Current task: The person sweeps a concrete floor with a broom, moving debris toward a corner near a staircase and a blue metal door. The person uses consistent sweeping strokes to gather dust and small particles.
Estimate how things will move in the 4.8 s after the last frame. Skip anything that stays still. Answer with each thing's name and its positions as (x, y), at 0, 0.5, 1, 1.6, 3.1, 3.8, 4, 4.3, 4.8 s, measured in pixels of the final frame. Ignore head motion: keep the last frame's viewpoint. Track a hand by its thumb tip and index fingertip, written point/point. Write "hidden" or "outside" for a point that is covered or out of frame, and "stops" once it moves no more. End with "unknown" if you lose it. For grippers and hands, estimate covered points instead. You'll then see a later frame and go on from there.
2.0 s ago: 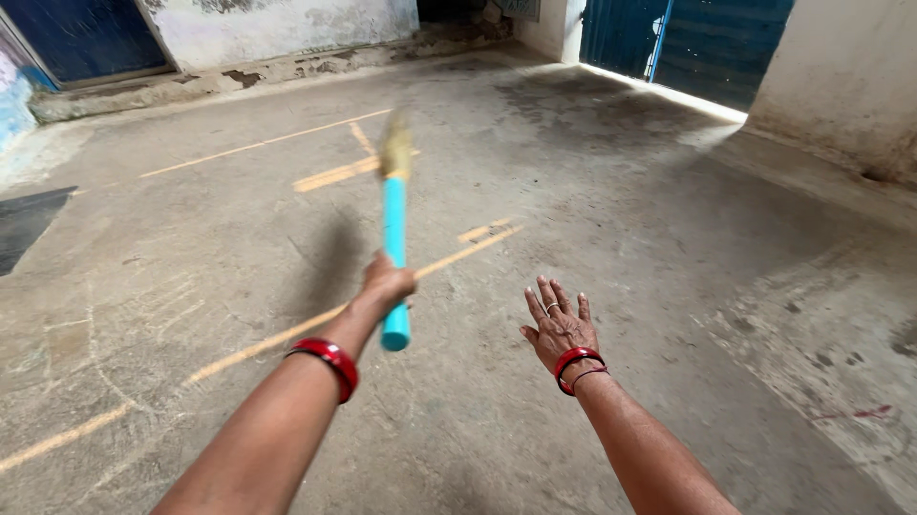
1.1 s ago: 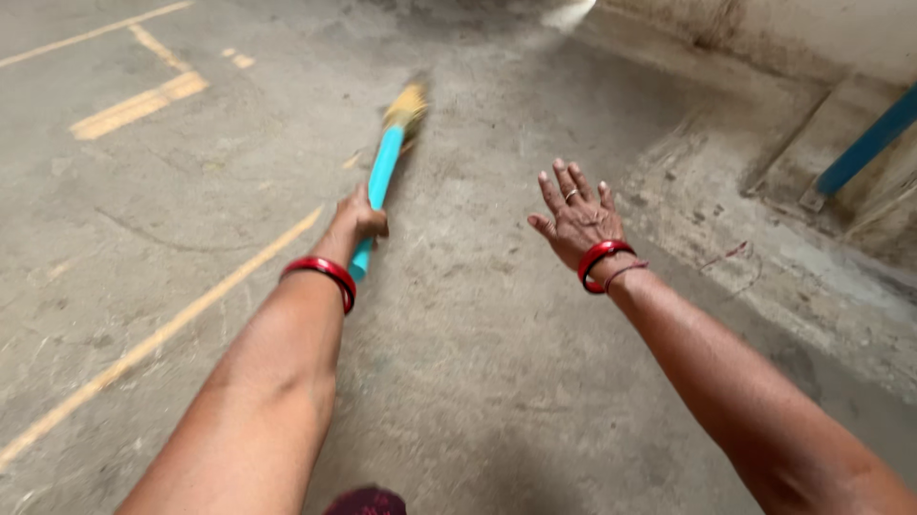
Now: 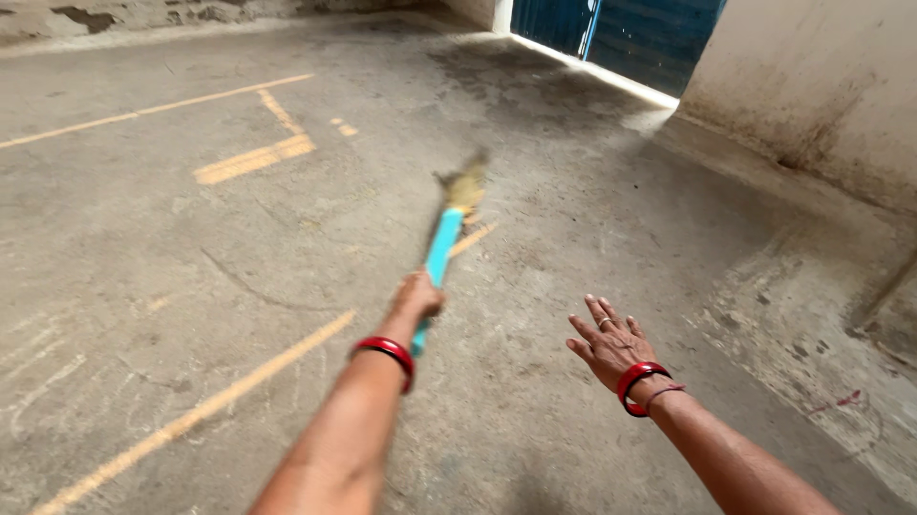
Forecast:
grass broom with turquoise handle: (446, 235) (283, 193) (262, 240) (298, 202) (73, 292) (404, 184) (278, 153) outside (340, 216)
left hand: (431, 289)/(423, 268) (315, 287)/(270, 258) (297, 307)/(262, 285) (342, 279)/(293, 254) (159, 291)/(174, 319) (416, 235)/(417, 243) (317, 231)/(322, 243) (105, 305)/(118, 321) (382, 269)/(381, 276)
right hand: (564, 342)/(570, 316) (493, 305)/(498, 276) (526, 318)/(530, 294) (444, 284)/(454, 252) (154, 341)/(147, 329) (403, 253)/(398, 247) (304, 257)/(302, 250) (114, 339)/(119, 341) (361, 276)/(356, 276)

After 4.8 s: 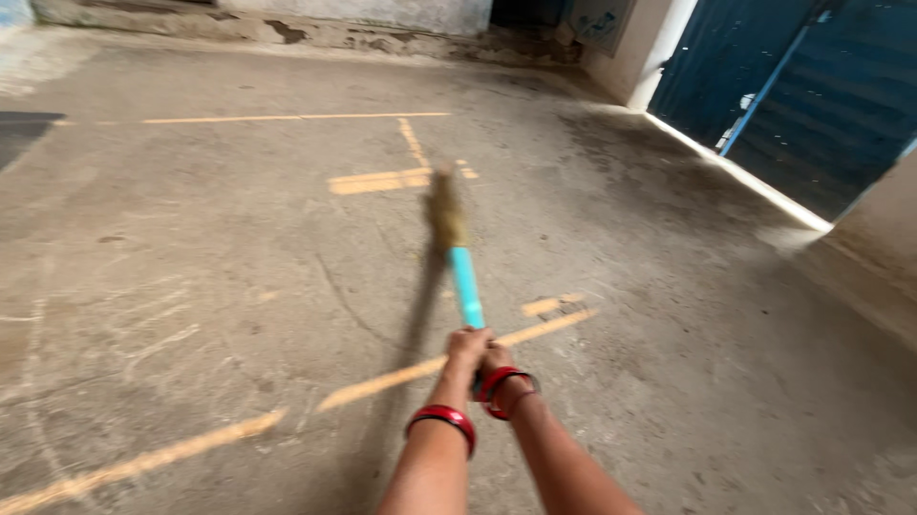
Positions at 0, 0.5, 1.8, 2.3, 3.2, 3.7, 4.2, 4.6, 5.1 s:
grass broom with turquoise handle: (463, 269) (408, 202) (403, 230) (314, 293) (477, 321) (665, 338) (474, 359) (613, 311) (583, 327)
left hand: (488, 333)/(484, 338) (427, 283)/(421, 285) (289, 301)/(257, 252) (289, 315)/(260, 265) (322, 325)/(302, 276) (365, 340)/(355, 293) (397, 349)/(380, 307) (417, 341)/(399, 298) (524, 300)/(504, 265)
right hand: (470, 337)/(463, 335) (436, 283)/(421, 305) (451, 343)/(450, 298) (428, 355)/(392, 338) (623, 432)/(567, 401) (728, 445)/(697, 414) (650, 445)/(599, 427) (671, 410)/(643, 377) (637, 429)/(625, 394)

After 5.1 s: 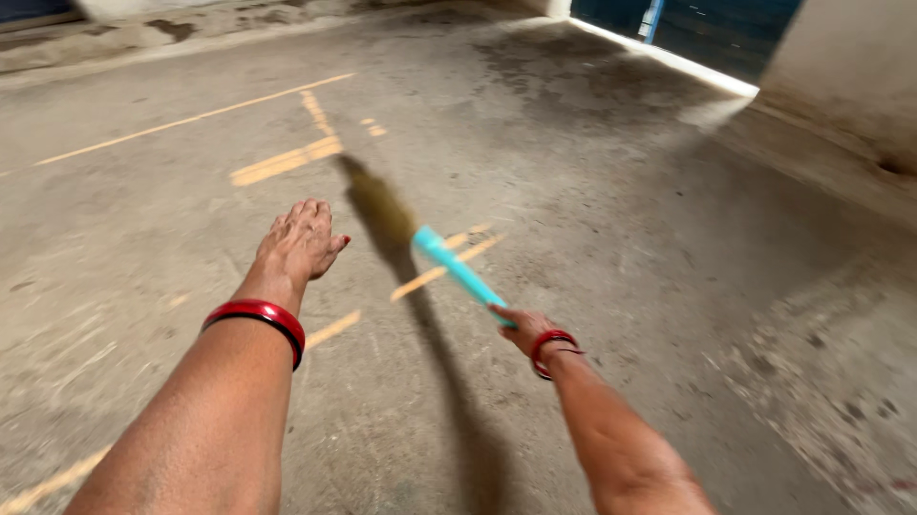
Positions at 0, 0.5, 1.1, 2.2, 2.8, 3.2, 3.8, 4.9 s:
grass broom with turquoise handle: (437, 250) (628, 232) (681, 380) (679, 243) outside (743, 258) (807, 332) (601, 261)
left hand: (340, 239)/(321, 210) (425, 264)/(408, 230) (486, 264)/(472, 228) (515, 253)/(507, 210) (535, 253)/(527, 214) (516, 250)/(508, 214) (500, 231)/(495, 193) (447, 220)/(444, 181)
right hand: (502, 329)/(491, 302) (679, 342)/(674, 306) outside (752, 365)/(784, 388) (825, 387)/(819, 407) (704, 306)/(701, 320) (714, 343)/(700, 357) (521, 287)/(506, 294)

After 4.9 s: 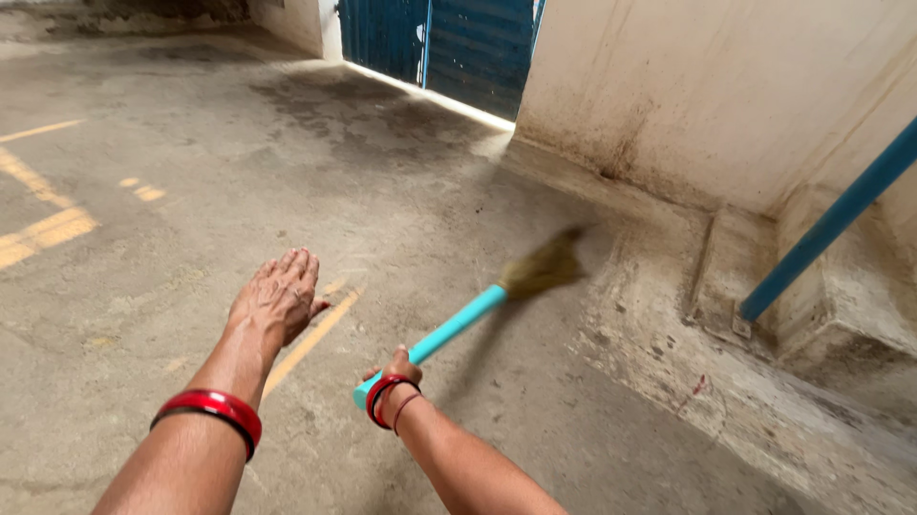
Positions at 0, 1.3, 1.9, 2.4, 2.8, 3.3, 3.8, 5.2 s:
grass broom with turquoise handle: (479, 306) (517, 237) (502, 263) (580, 225) (630, 279) (539, 235) (729, 284) (615, 252)
left hand: (330, 303)/(312, 258) (319, 305)/(304, 266) (324, 300)/(305, 264) (384, 273)/(361, 239) (425, 271)/(404, 237) (468, 250)/(448, 219) (531, 254)/(521, 224) (404, 227)/(396, 197)
right hand: (410, 351)/(395, 363) (497, 270)/(504, 285) (459, 302)/(462, 309) (561, 273)/(567, 271) (590, 304)/(593, 307) (551, 280)/(547, 279) (695, 303)/(703, 309) (589, 267)/(593, 277)

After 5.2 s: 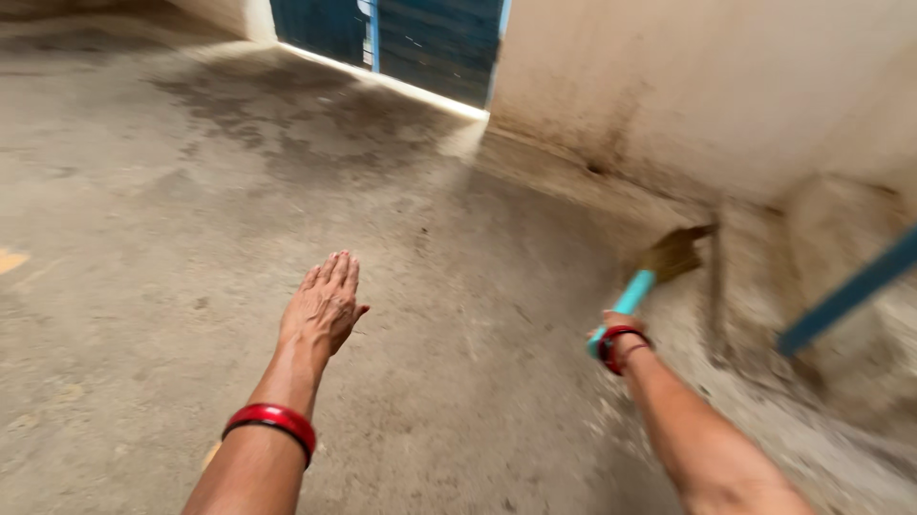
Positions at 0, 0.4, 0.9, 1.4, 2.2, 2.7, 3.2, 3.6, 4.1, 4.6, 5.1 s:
grass broom with turquoise handle: (638, 288) (458, 236) (643, 205) (579, 217) (557, 231) (410, 248) (410, 332) (318, 234) (320, 252) (383, 233) (426, 203)
left hand: (367, 304)/(351, 259) (350, 296)/(328, 253) (424, 263)/(400, 226) (379, 279)/(351, 241) (360, 274)/(336, 236) (338, 273)/(315, 231) (290, 272)/(261, 228) (247, 287)/(226, 244) (250, 296)/(225, 253) (261, 305)/(241, 263) (254, 301)/(230, 269)
right hand: (607, 308)/(610, 319) (472, 286)/(472, 283) (624, 261)/(628, 259) (567, 255)/(571, 259) (524, 283)/(527, 292) (378, 322)/(381, 324) (300, 387)/(319, 387) (272, 322)/(274, 324) (274, 324)/(272, 324) (531, 323)/(487, 298) (513, 250)/(489, 248)

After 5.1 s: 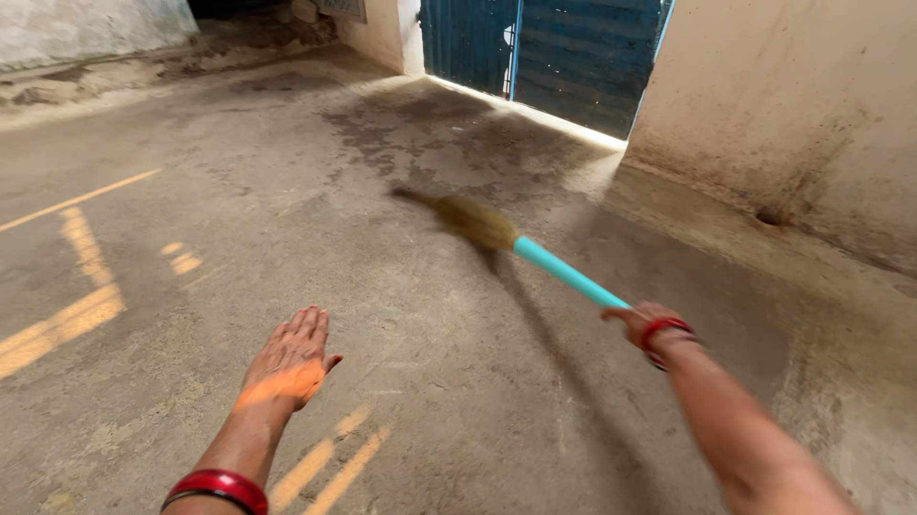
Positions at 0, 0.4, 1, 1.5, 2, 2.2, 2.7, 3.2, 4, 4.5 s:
grass broom with turquoise handle: (539, 255) (447, 268) (577, 243) (321, 322) (452, 212) (384, 195) (210, 300) (414, 196) (234, 255) (414, 201)
left hand: (339, 352)/(326, 314) (353, 302)/(328, 257) (459, 284)/(443, 242) (395, 275)/(382, 239) (307, 283)/(292, 250) (296, 279)/(280, 246) (311, 281)/(295, 244) (311, 269)/(292, 233) (234, 277)/(207, 246) (297, 286)/(279, 255)
right hand: (637, 326)/(608, 316) (530, 362)/(518, 358) (617, 321)/(612, 320) (477, 370)/(455, 366) (492, 285)/(479, 264) (444, 314)/(422, 292) (363, 337)/(322, 337) (452, 274)/(439, 259) (347, 293)/(322, 294) (436, 282)/(428, 272)

